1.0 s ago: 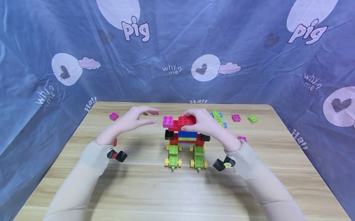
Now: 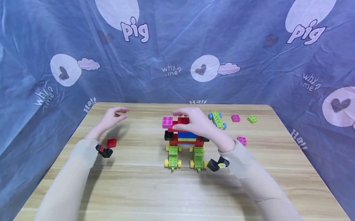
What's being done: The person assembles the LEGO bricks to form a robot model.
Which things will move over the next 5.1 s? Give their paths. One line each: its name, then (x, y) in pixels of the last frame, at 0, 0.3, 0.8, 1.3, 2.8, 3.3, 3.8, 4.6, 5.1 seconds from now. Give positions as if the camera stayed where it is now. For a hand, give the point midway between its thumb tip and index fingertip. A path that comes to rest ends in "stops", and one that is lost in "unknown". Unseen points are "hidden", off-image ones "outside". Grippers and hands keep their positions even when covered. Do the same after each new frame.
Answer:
pink square brick: (113, 117) (113, 117) (113, 117) (113, 117) (117, 119) (118, 119) (129, 120) (149, 114) (156, 113)
left hand: (130, 112) (125, 109) (122, 107) (117, 109) (118, 120) (120, 122) (131, 121) (151, 116) (158, 116)

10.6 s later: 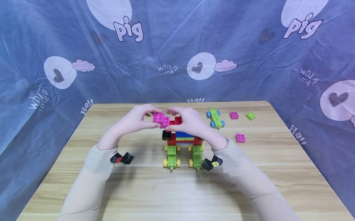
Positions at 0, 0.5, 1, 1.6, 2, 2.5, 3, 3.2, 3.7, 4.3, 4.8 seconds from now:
pink square brick: (240, 138) (240, 138) (240, 138) (240, 138) (240, 138) (240, 138) (241, 138) (240, 138) (238, 133) (224, 122) (214, 117)
left hand: (164, 119) (167, 115) (178, 112) (195, 114) (201, 119) (202, 123) stops
right hand: (169, 119) (186, 107) (215, 108) (239, 121) (241, 129) (241, 137) (243, 140) (243, 140) (241, 134) (227, 122) (216, 117)

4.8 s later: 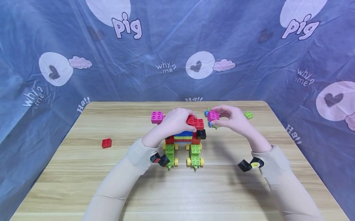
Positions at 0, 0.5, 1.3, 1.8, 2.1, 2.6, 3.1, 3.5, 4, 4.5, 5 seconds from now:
pink square brick: (214, 116) (206, 118) (205, 120) stops
left hand: (200, 125) (201, 125) (201, 125) (201, 125) (200, 125) (201, 125) (201, 124) (201, 124) (203, 119) (210, 114) (212, 118)
right hand: (215, 116) (208, 119) (206, 121) (206, 121) (205, 121) (206, 121) (207, 120) (214, 114) (221, 111) (228, 110) (233, 112)

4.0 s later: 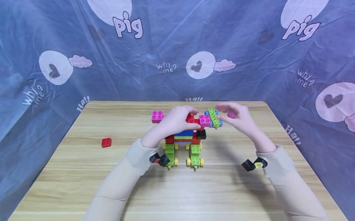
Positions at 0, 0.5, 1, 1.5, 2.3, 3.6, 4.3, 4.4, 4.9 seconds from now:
pink square brick: (232, 115) (232, 115) (232, 115) (232, 115) (231, 115) (231, 115) (231, 112) (231, 111) (226, 106)
left hand: (204, 119) (211, 114) (212, 118) (211, 120) stops
right hand: (222, 111) (228, 110) (234, 112) (237, 110) (236, 112) (234, 116) (235, 113) (235, 112) (230, 106)

